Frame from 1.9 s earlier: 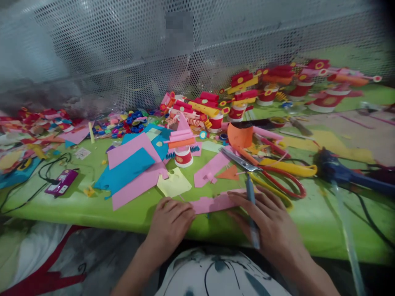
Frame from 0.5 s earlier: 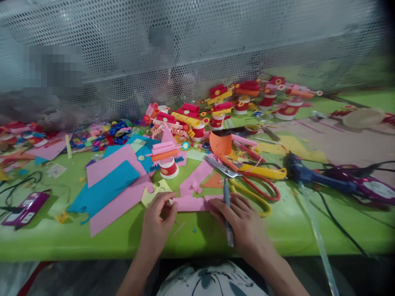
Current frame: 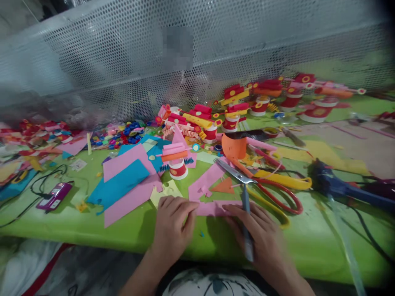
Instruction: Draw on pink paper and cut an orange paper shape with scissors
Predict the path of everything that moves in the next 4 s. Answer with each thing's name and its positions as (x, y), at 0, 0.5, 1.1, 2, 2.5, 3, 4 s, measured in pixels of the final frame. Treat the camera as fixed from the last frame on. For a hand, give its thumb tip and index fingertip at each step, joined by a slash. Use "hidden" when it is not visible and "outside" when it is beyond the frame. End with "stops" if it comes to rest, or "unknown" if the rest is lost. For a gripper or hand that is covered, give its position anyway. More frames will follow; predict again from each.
small orange paper piece: (223, 187) (223, 187) (225, 170) (241, 201) (228, 176) (236, 185) (241, 188)
gray-blue pen: (247, 222) (256, 223) (245, 210) (229, 215) stops
left hand: (193, 207)/(199, 207) (228, 194)/(219, 192) (223, 173)/(221, 178) (248, 205)/(242, 204) (232, 180)/(226, 181) (234, 192)/(241, 178) (241, 195)/(235, 187)
right hand: (229, 216)/(224, 208) (236, 217)/(231, 210) (239, 212)/(225, 198) (246, 202)/(245, 211) (243, 199)/(244, 191) (244, 199)/(243, 197) (244, 191)/(246, 189)

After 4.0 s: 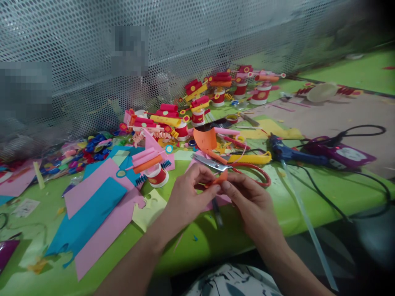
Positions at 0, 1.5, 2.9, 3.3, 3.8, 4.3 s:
small orange paper piece: (220, 178) (226, 178) (219, 188) (218, 186) (221, 178) (198, 166)
left hand: (221, 186)/(213, 180) (215, 184)/(216, 170) (216, 177)/(212, 172) (214, 174)/(210, 172) (225, 183)/(217, 184) (199, 166)/(192, 172)
right hand: (222, 182)/(224, 179) (225, 179)/(228, 181) (217, 188)/(222, 178) (215, 191)/(219, 179) (218, 190)/(223, 178) (247, 185)/(247, 182)

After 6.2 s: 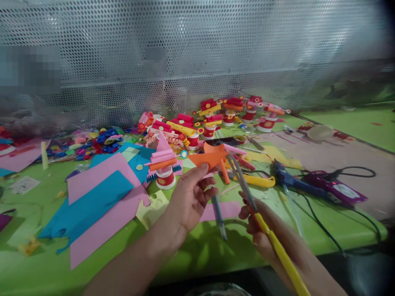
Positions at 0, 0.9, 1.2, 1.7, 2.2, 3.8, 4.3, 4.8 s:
large scissors with yellow and red handles: (254, 207) (241, 200) (243, 202) (247, 205) (250, 208) (262, 213) (270, 204) (279, 194)
small orange paper piece: (207, 160) (215, 169) (216, 170) (217, 170) (217, 170) (218, 180) (236, 225) (239, 203)
left hand: (208, 164)/(207, 167) (221, 173)/(217, 177) (222, 175)/(218, 177) (221, 177)/(219, 180) (222, 177)/(220, 182) (222, 185)/(217, 189) (236, 231)/(232, 231) (246, 218)/(238, 215)
right hand: (253, 231)/(242, 197) (245, 218)/(227, 195) (251, 221)/(230, 198) unknown

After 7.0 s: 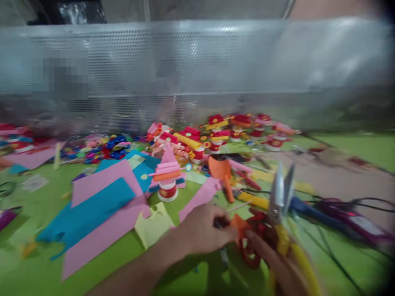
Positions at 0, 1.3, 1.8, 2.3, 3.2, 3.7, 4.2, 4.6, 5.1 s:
large scissors with yellow and red handles: (276, 218) hidden (252, 231) (248, 231) (248, 229) (249, 231) (256, 239) (259, 244) (261, 244)
small orange paper piece: (239, 226) (218, 187) (212, 184) (218, 186) (219, 187) (220, 188) (222, 189) (225, 195) (227, 196)
left hand: (242, 234)/(232, 236) (222, 192)/(220, 196) (216, 184)/(213, 193) (224, 191)/(219, 201) (223, 192)/(220, 201) (222, 193)/(221, 201) (226, 195)/(220, 205) (227, 201)/(222, 210) (243, 213)/(235, 212)

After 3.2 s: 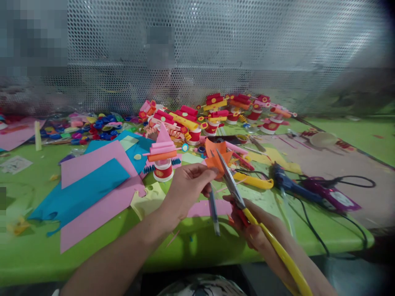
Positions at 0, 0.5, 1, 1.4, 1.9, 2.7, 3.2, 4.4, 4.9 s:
large scissors with yellow and red handles: (240, 203) (241, 205) (247, 211) (249, 216) (251, 215) (250, 214) (251, 212) (253, 216) (252, 215)
small orange paper piece: (215, 165) (216, 166) (219, 168) (221, 173) (223, 173) (226, 171) (227, 172) (228, 175) (227, 176)
left hand: (219, 170)/(216, 179) (218, 171)/(216, 179) (223, 173)/(215, 183) (223, 178)/(217, 187) (239, 189)/(229, 188) (224, 174)/(222, 179) (229, 176)/(226, 180) (228, 181)/(224, 185) (230, 181)/(225, 186)
right hand: (247, 222)/(223, 200) (248, 227)/(224, 206) (261, 234)/(229, 211) (267, 244)/(230, 220) (276, 244)/(232, 217) (272, 244)/(232, 213) (273, 242)/(232, 211) (277, 248)/(233, 214) (269, 242)/(232, 212)

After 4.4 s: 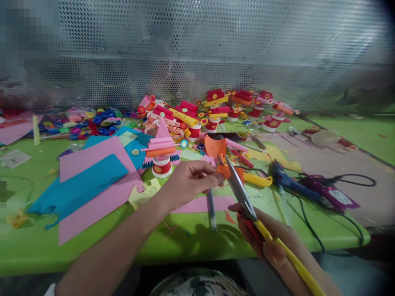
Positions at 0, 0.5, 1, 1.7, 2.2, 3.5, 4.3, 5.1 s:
large scissors with yellow and red handles: (250, 212) (250, 212) (250, 214) (250, 216) (249, 218) (247, 220) hidden (249, 222)
small orange paper piece: (226, 172) (225, 173) (224, 174) (220, 174) (219, 176) (216, 175) (214, 178) (216, 180)
left hand: (226, 178)/(222, 182) (228, 178)/(223, 183) (225, 178)/(222, 183) (219, 177)/(215, 180) (217, 177)/(212, 178) (219, 181)/(215, 182) (217, 189)/(213, 188) (224, 192)/(216, 190)
right hand: (273, 245)/(231, 211) (265, 238)/(230, 208) (270, 244)/(230, 212) (277, 249)/(230, 219) (267, 245)/(229, 219) (260, 251)/(230, 220) unknown

